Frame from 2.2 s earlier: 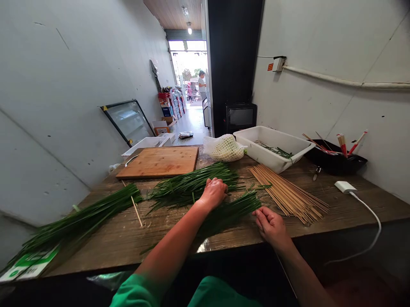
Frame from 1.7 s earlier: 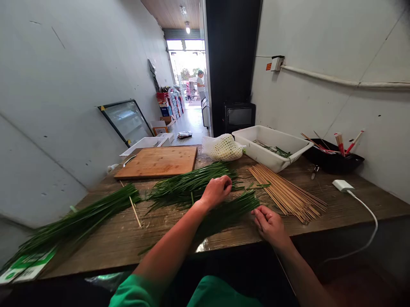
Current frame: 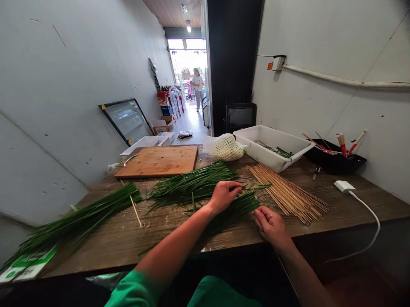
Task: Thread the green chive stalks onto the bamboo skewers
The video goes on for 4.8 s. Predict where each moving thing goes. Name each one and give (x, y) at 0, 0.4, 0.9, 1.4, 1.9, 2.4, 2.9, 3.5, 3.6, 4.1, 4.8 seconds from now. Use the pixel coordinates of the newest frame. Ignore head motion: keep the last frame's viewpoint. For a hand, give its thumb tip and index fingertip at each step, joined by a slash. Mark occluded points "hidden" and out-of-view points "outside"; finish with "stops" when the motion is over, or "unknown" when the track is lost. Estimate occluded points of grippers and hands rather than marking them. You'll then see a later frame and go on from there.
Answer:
single green chive stalk: hidden hidden hidden hidden (208, 189) (212, 191) (213, 193) (215, 196) stops
left hand: (241, 188)/(245, 188) (243, 192)/(247, 191) (226, 190)/(226, 191) (231, 192)/(230, 193) (230, 187)/(232, 187) (236, 186)/(239, 184) (237, 186)/(240, 188) (240, 188)/(243, 187) stops

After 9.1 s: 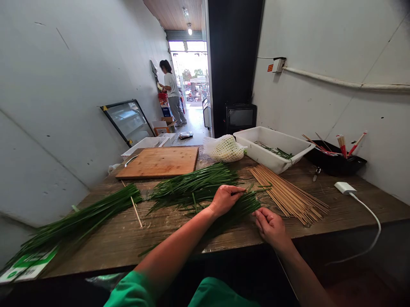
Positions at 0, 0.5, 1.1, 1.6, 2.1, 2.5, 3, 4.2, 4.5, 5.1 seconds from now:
left hand: (243, 194)/(247, 191) (238, 199)/(246, 192) (241, 198)/(242, 195) (230, 177)/(230, 179) (242, 189)/(244, 187) (242, 191)/(245, 188) (243, 191)/(245, 188) (243, 193)/(246, 188) (247, 195)/(250, 191) (249, 195)/(252, 193)

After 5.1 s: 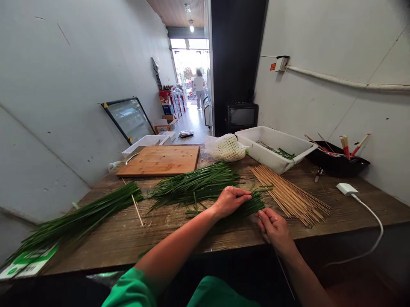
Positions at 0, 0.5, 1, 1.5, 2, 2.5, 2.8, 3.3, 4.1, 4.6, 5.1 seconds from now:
left hand: (251, 195)/(253, 193) (230, 190)/(229, 190) (231, 186)/(232, 188) (241, 187)/(246, 185) (243, 187)/(247, 186) (245, 191)/(250, 191) (229, 185)/(230, 186) (229, 190)/(228, 191) (235, 187)/(239, 185) (238, 186)/(242, 186) (243, 189)/(247, 187)
right hand: (258, 210)/(257, 219) (258, 213)/(256, 216) (258, 213)/(256, 216) (257, 211)/(252, 214) stops

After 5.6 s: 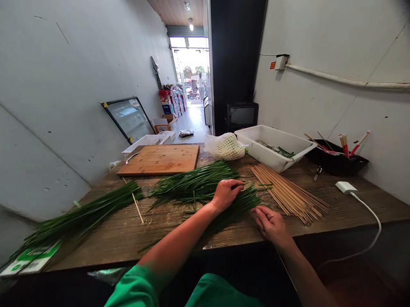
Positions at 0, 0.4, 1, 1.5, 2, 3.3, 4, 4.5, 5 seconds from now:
row of green chives on a bamboo skewer: (231, 211) (231, 210) (231, 211) (229, 212) (228, 214) (231, 208) (232, 215) (216, 214) (228, 224)
left hand: (243, 187)/(246, 185) (242, 186)/(246, 185) (243, 188)/(247, 186) (248, 189)/(247, 190) (252, 199)/(240, 201) (252, 187)/(248, 190) (247, 207)/(245, 205) (195, 225)/(192, 224) (231, 197)/(232, 200)
right hand: (254, 209)/(250, 213) (254, 209)/(249, 212) (254, 209)/(251, 213) (255, 210)/(251, 215) (255, 211)/(251, 218) (259, 205)/(255, 215) (266, 211)/(262, 214) (259, 221)/(254, 222) (265, 226)/(260, 221)

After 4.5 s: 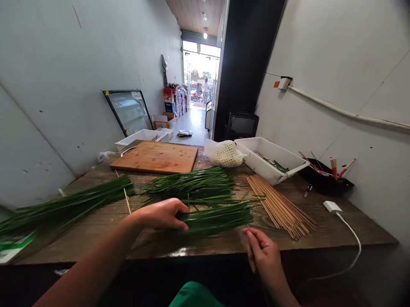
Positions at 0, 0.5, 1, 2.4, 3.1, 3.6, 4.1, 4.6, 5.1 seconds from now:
row of green chives on a bamboo skewer: (208, 220) (218, 231) (218, 226) (220, 228) (221, 225) stops
single green chive stalk: hidden hidden hidden (210, 202) (207, 202) (209, 202) (210, 205) (212, 210) hidden
left hand: (186, 229)/(183, 228) (225, 204)/(225, 207) (227, 200)/(227, 202) (233, 198)/(236, 198) (226, 198)/(227, 199) (232, 197)/(236, 197) (234, 198)/(239, 197) (236, 202)/(241, 203) (225, 197)/(223, 197)
right hand: (250, 231)/(244, 231) (255, 237)/(250, 231) (249, 222)/(246, 223) (250, 224)/(246, 225) stops

